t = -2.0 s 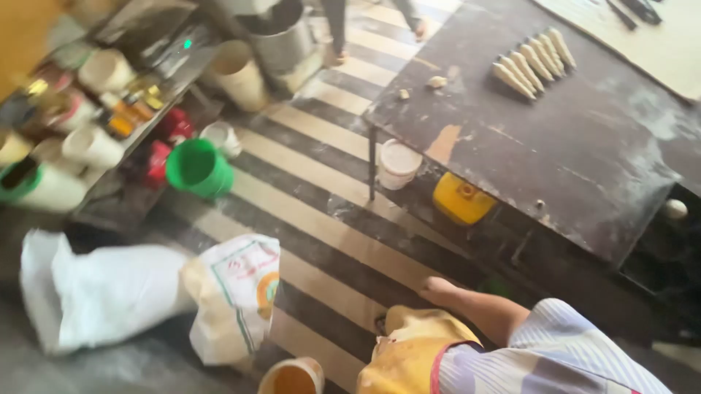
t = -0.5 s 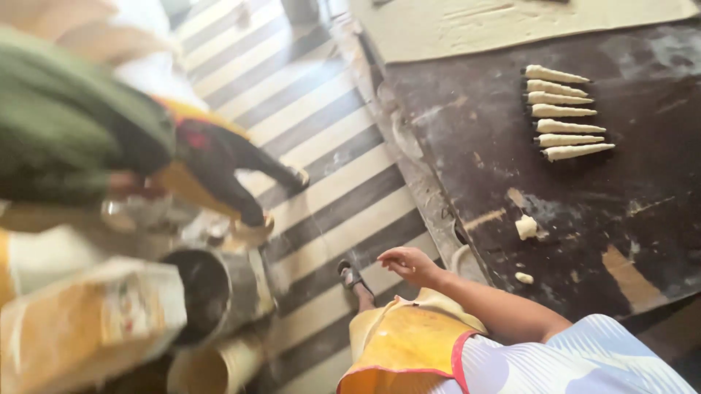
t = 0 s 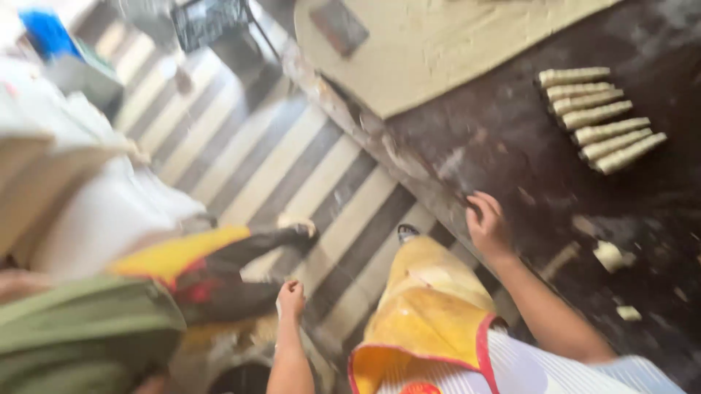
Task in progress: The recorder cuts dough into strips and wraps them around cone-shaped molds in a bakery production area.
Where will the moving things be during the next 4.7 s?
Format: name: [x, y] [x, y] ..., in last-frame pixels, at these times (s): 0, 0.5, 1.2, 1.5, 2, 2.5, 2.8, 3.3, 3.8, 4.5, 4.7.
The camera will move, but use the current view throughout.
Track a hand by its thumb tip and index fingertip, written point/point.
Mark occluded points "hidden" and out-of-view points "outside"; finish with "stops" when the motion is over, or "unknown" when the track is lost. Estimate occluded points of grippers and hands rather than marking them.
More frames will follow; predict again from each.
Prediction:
metal dough scraper with brown handle: [340, 27] [340, 27] [345, 46] [341, 41] [549, 8] outside [583, 30] [528, 61] [416, 96] [351, 122] [420, 52]
left hand: [303, 282]/[299, 281] [349, 149]/[346, 144] [346, 79]/[316, 61] [334, 65]/[319, 62] [496, 40]/[508, 19] [640, 13]/outside [514, 67]/[551, 40] [462, 94]/[496, 76] [370, 133]/[399, 109] [306, 142]/[323, 120] [382, 88]/[402, 54]
right hand: [465, 211]/[464, 203] [430, 197]/[455, 161] [417, 196]/[452, 172] [423, 179]/[446, 166] [599, 51]/[622, 40] [636, 24]/[674, 8] [632, 31]/[662, 14] [494, 96]/[513, 87] [384, 143]/[406, 127] [401, 127]/[406, 126] [420, 121]/[428, 116]

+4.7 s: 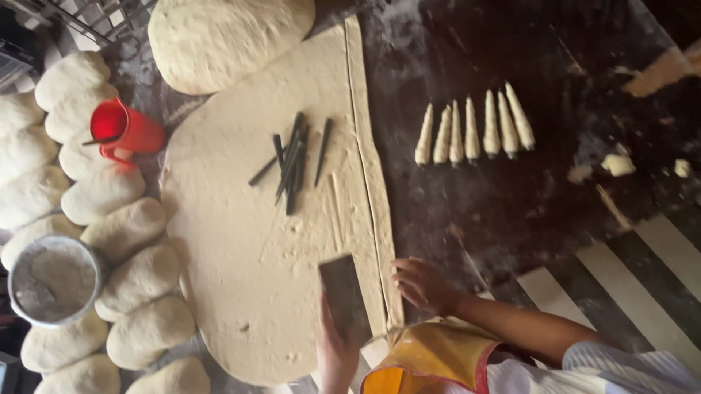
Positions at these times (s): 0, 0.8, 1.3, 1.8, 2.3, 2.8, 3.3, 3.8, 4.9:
metal dough scraper with brown handle: [345, 298] [326, 21] [346, 162] [365, 324] [370, 367] [337, 368] [302, 231] [303, 72] [326, 162]
dark metal cone mold: [323, 150] [323, 150] [323, 150] [323, 150] [323, 150] [323, 150] [325, 126] hidden [316, 142]
left hand: [350, 325]/[320, 293] [339, 71]/[321, 28] [352, 212]/[341, 170] [374, 358]/[356, 313] outside/[365, 358] [353, 386]/[329, 351] [312, 280]/[282, 259] [316, 122]/[293, 89] [333, 214]/[321, 176]
right hand: [397, 289]/[394, 279] [336, 71]/[337, 39] [356, 188]/[350, 168] [370, 266]/[363, 243] [389, 336]/[383, 320] [387, 317]/[388, 311] [311, 161]/[324, 128] [331, 76]/[332, 45] [341, 184]/[336, 164]

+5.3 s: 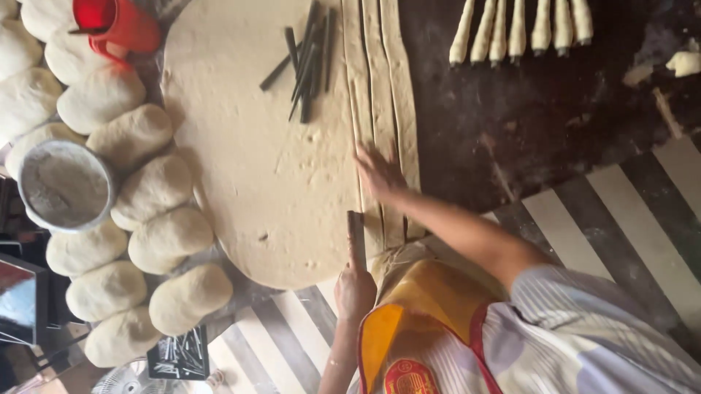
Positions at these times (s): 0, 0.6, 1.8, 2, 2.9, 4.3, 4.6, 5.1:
metal dough scraper with brown handle: [356, 239] [351, 274] [246, 231] stops
dark metal cone mold: [329, 49] [329, 49] [314, 23] [301, 20] [302, 108] [384, 190] [383, 195] [381, 183]
long dough strip: [404, 93] [404, 93] [404, 93] [404, 93] [382, 139] [381, 136] [380, 130] [380, 129]
left hand: [360, 271]/[344, 232] [358, 307]/[340, 276] [328, 54]/[321, 39] [322, 16]/outside [287, 135]/[285, 131] [358, 213]/[361, 199] [362, 215]/[365, 202] [356, 218]/[371, 207]
right hand: [362, 172]/[358, 149] [365, 251]/[357, 241] [409, 14]/[406, 6] outside [416, 143]/[402, 142] [407, 179]/[399, 173] [408, 181]/[399, 174] [404, 168]/[396, 152]

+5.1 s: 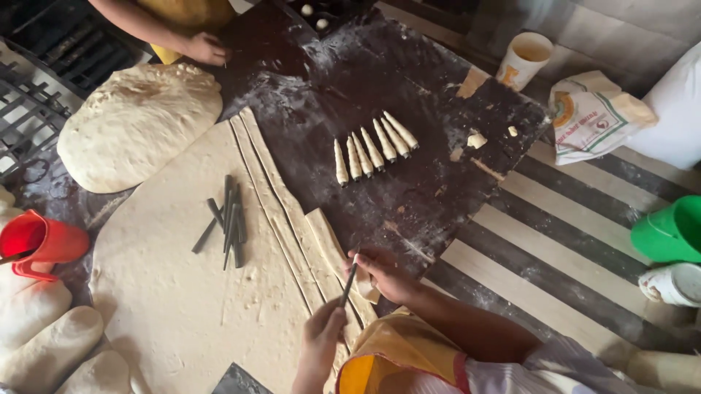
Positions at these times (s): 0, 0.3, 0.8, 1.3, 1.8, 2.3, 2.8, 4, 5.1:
dark metal cone mold: [349, 282] [346, 288] [343, 291] [346, 295] [351, 288] [355, 278] [348, 274] [355, 271] [355, 266]
long dough strip: [334, 252] [331, 256] [334, 251] [336, 255] [332, 256] [329, 254] [324, 251] stops
left hand: [340, 315]/[349, 303] [333, 316]/[343, 304] [330, 319]/[337, 309] [335, 320]/[335, 304] [345, 315]/[352, 303] [350, 309]/[352, 297] [344, 304]/[347, 294] [337, 303]/[340, 299] [331, 298]/[333, 295]
right hand: [360, 260]/[350, 252] [360, 261]/[351, 260] [359, 267]/[352, 266] [360, 264]/[355, 269] [361, 262]/[352, 262] [362, 262]/[351, 260] [357, 266]/[345, 266] [356, 281]/[347, 282] [350, 281]/[341, 276]

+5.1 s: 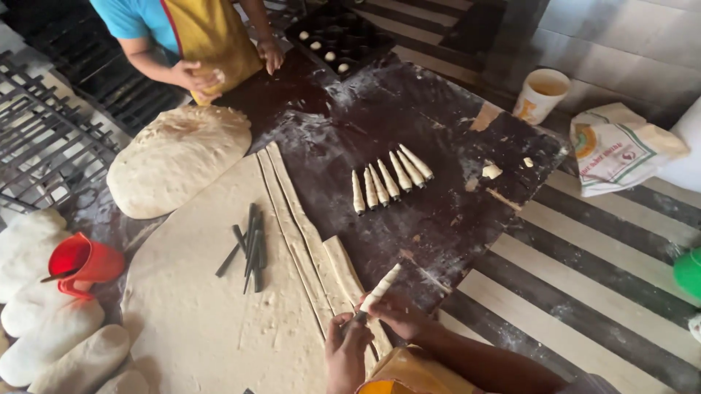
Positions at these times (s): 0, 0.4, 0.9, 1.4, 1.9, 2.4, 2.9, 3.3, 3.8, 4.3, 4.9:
dark metal cone mold: [378, 292] [381, 289] [376, 289] [379, 293] [377, 285] [380, 285] [375, 284] [378, 286] [373, 283] [363, 299] [379, 268]
long dough strip: [345, 276] [347, 271] [343, 272] [347, 276] [346, 275] [344, 276] [344, 272] [346, 271] [343, 277] [341, 271] [363, 255]
left hand: [352, 322]/[355, 320] [347, 319]/[355, 319] [345, 323]/[352, 322] [344, 322]/[349, 319] [344, 317]/[348, 316] [349, 321]/[352, 320] [350, 320]/[351, 320] [349, 320]/[351, 320] [351, 323]/[351, 320] [370, 315]/[354, 295] [379, 286]/[370, 275]
right hand: [372, 307]/[363, 301] [371, 308]/[361, 304] [367, 311]/[356, 304] [364, 316]/[355, 312] [365, 314]/[355, 305] [369, 315]/[358, 306] [365, 316]/[355, 307] [365, 318]/[356, 305] [362, 320]/[356, 316] [363, 336]/[359, 329] [379, 310]/[372, 304]

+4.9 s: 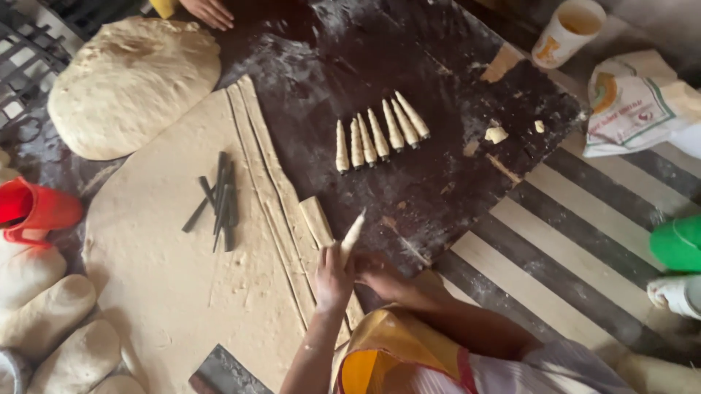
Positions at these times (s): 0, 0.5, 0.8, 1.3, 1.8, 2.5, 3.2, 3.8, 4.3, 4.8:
dark metal cone mold: [352, 238] [417, 168] [434, 132] [420, 100] [410, 105] stops
dark metal cone mold: hidden hidden hidden hidden [224, 224] [261, 290] [318, 273] [333, 291] [327, 281] [321, 281]
long dough strip: [318, 224] [318, 224] [318, 224] [318, 224] [321, 241] [312, 252] [297, 251] [304, 251] [307, 247] [301, 253]
left hand: [351, 256]/[341, 245] [427, 197]/[404, 179] [434, 170]/[412, 156] [401, 220]/[391, 214] [242, 241]/[232, 236] [276, 310]/[270, 292] [301, 304]/[299, 285] [320, 308]/[321, 295] [316, 310]/[324, 297] [311, 300]/[319, 290]
right hand: [350, 276]/[342, 271] [423, 205]/[414, 203] [433, 152]/[430, 153] [436, 114]/[436, 109] [363, 265]/[350, 253] [334, 250]/[328, 243] [333, 252]/[326, 247] [338, 253]/[328, 248] [336, 256]/[329, 259] [330, 255]/[322, 257]

